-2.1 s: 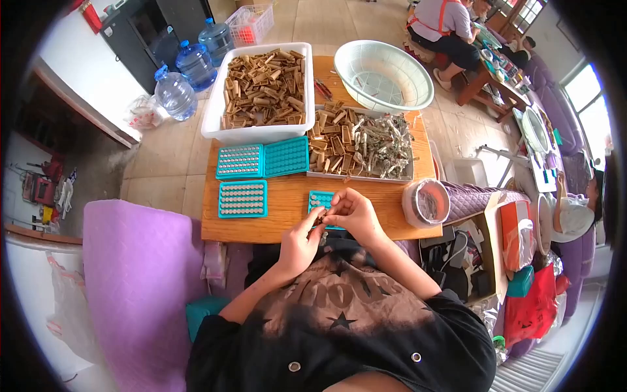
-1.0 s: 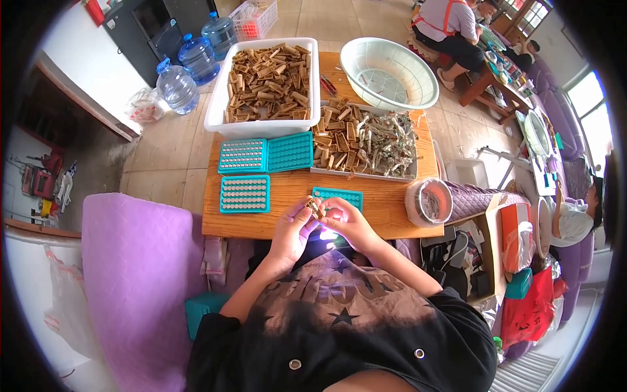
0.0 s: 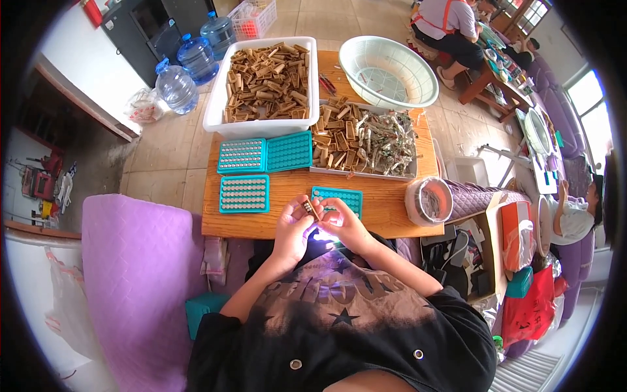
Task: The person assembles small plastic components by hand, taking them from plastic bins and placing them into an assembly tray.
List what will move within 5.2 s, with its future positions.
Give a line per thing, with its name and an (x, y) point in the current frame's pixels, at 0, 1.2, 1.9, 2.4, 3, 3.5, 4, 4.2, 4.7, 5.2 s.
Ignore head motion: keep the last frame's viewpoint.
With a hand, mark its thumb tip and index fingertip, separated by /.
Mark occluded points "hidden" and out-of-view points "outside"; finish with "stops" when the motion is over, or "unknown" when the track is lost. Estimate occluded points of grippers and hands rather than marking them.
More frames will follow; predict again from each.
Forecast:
brown cork-shaped casing with LED string: (310, 209) (312, 207) (322, 208) (320, 208) (322, 215) (323, 218) (327, 219) (320, 216) (344, 223) (333, 223)
left hand: (311, 214)/(305, 197) (301, 207)/(305, 193) (312, 212)/(313, 197) (317, 216)/(316, 200) (330, 223)/(328, 206) (328, 225)/(326, 207) (331, 225)/(327, 206) (315, 217)/(320, 204) (339, 235)/(340, 215) (333, 232)/(332, 216)
right hand: (319, 224)/(320, 207) (329, 202)/(325, 196) (328, 218)/(329, 198) (324, 217)/(327, 201) (322, 229)/(323, 216) (323, 227)/(318, 200) (326, 221)/(321, 204) (333, 223)/(328, 209) (338, 230)/(335, 214) (329, 225)/(322, 213)

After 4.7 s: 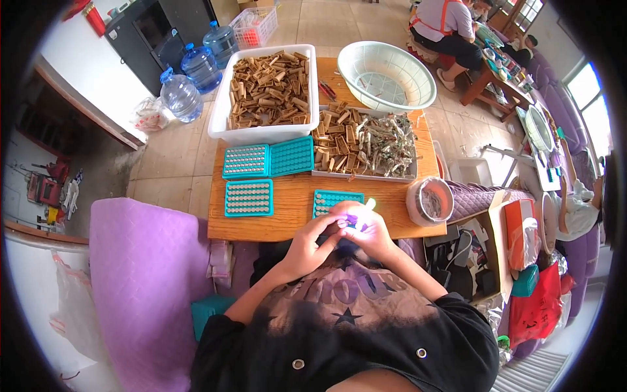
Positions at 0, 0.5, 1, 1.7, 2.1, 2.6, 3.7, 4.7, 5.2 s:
brown cork-shaped casing with LED string: (345, 223) (335, 224) (295, 227) (304, 237) (318, 227) (326, 229) (334, 231) hidden hidden
left hand: (340, 235)/(341, 216) (335, 233)/(333, 217) (294, 218)/(291, 225) (306, 214)/(306, 231) (308, 219)/(322, 227) (326, 224)/(330, 217) (332, 222)/(334, 222) (332, 220)/(331, 219) (335, 137)/(340, 137)
right hand: (339, 231)/(336, 215) (330, 226)/(324, 215) (429, 189)/(426, 189) (423, 191)/(421, 184) (340, 218)/(343, 214) (337, 226)/(342, 220) (343, 223)/(345, 215) (440, 183)/(441, 174) (455, 163)/(451, 157)

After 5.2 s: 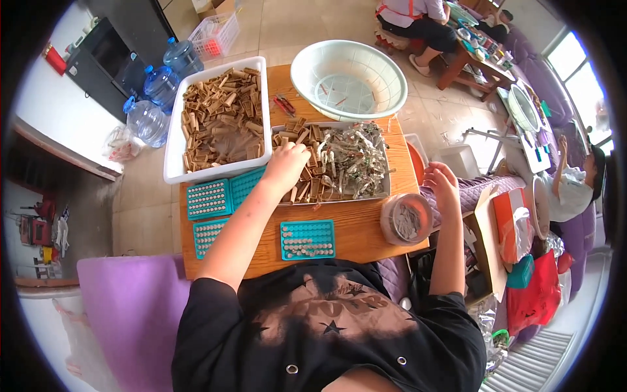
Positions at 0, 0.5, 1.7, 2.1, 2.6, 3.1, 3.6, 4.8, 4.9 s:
brown plastic half casing: hidden hidden (306, 285) (308, 273) (278, 249) (283, 257) (289, 257) stops
LED wire string with switch module: hidden hidden hidden hidden hidden (306, 244) (299, 258) stops
left hand: (298, 159)/(304, 158) (318, 228)/(321, 226) (321, 293)/(326, 289) (314, 281)/(319, 275) (292, 244)/(292, 237) (291, 251)/(296, 243) (297, 263)/(297, 241) (284, 255)/(286, 248) (286, 257)/(286, 250)
right hand: (436, 170)/(431, 164) (355, 156)/(354, 151) (349, 153)/(359, 142) (335, 201)/(333, 195) (309, 243)/(312, 242) (311, 250)/(313, 239) (305, 262)/(305, 258) (301, 267)/(294, 240) (300, 268)/(293, 242)

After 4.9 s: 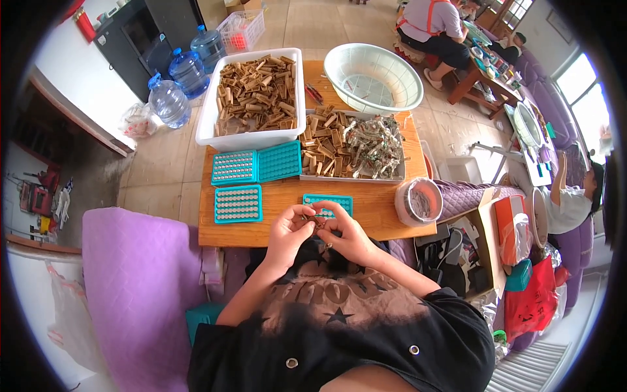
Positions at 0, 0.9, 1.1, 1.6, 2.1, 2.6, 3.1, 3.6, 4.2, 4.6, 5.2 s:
brown plastic half casing: (313, 220) (311, 212) (317, 216) (311, 213) (310, 215) (329, 168) hidden hidden hidden hidden hidden
LED wire string with switch module: (322, 223) (324, 220) (324, 221) (324, 219) (342, 213) (343, 217) (351, 217) (344, 203) (307, 189) (364, 181) (383, 179)
left hand: (310, 220)/(312, 213) (313, 223)/(308, 198) (320, 227)/(317, 205) (315, 222)/(309, 203) (304, 216)/(308, 211) (319, 172)/(322, 170) (311, 99)/(313, 99) (340, 198)/(343, 191) (302, 190)/(306, 180) (338, 122)/(337, 118) (352, 124)/(352, 118)
right hand: (322, 232)/(319, 205) (328, 226)/(326, 207) (326, 221)/(325, 215) (328, 220)/(329, 217) (346, 213)/(344, 216) (347, 217)/(346, 219) (355, 217)/(353, 219) (345, 201)/(342, 202) (307, 191)/(309, 184) (364, 173)/(364, 169) (384, 172)/(385, 170)

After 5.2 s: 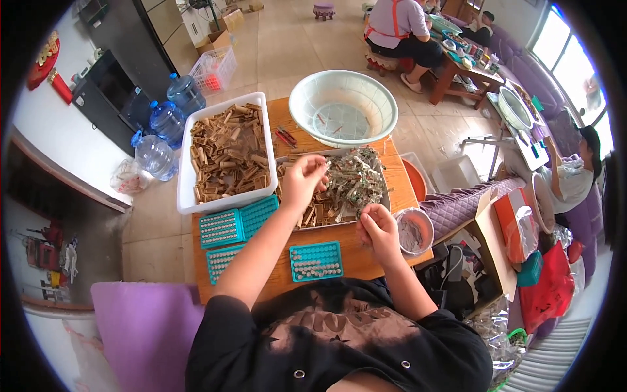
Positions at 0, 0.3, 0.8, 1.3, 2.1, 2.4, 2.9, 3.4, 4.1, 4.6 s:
LED wire string with switch module: (362, 223) (327, 238) (309, 276) (309, 279) (314, 284) (315, 286) (313, 301) stops
brown plastic half casing: (324, 176) (312, 239) (304, 269) (307, 275) (313, 278) (317, 272) (315, 276) (306, 270) stops
left hand: (324, 168)/(323, 161) (306, 232)/(311, 220) (299, 276)/(293, 260) (306, 283)/(299, 267) (317, 282)/(319, 265) (315, 281)/(317, 265) (306, 279)/(310, 263) (301, 273)/(300, 258) (288, 267)/(292, 258) (301, 273)/(295, 262)
right hand: (363, 216)/(364, 213) (330, 234)/(330, 234) (313, 275)/(315, 274) (315, 280)/(318, 278) (320, 278)/(323, 270) (343, 258)/(340, 258) (341, 263)/(334, 243) (312, 285)/(312, 260) (315, 285)/(309, 255) (313, 283)/(306, 260)

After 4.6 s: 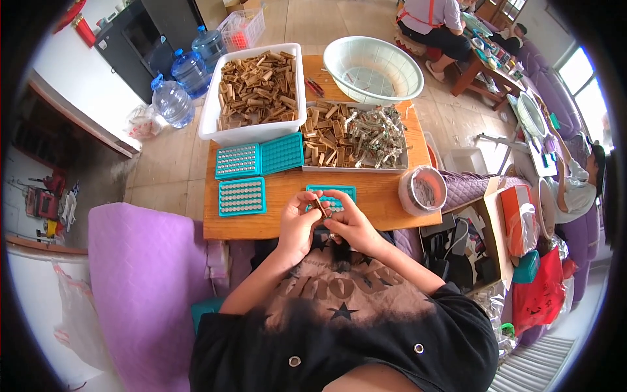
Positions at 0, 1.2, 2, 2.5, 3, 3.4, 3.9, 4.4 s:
brown plastic half casing: (321, 207) (321, 220) (313, 223) (317, 221) (322, 214) stops
left hand: (318, 208)/(314, 196) (313, 217)/(317, 204) (305, 216)/(310, 207) (307, 215)/(312, 205) (316, 217)/(320, 205) (316, 216)/(319, 204) (321, 221)/(324, 206) (322, 223)/(323, 205)
right hand: (329, 219)/(326, 195) (340, 209)/(343, 203) (345, 206)/(342, 199) (345, 209)/(346, 205) (329, 216)/(330, 208) (329, 220)/(329, 211) (330, 218)/(328, 207) (327, 215)/(331, 198)

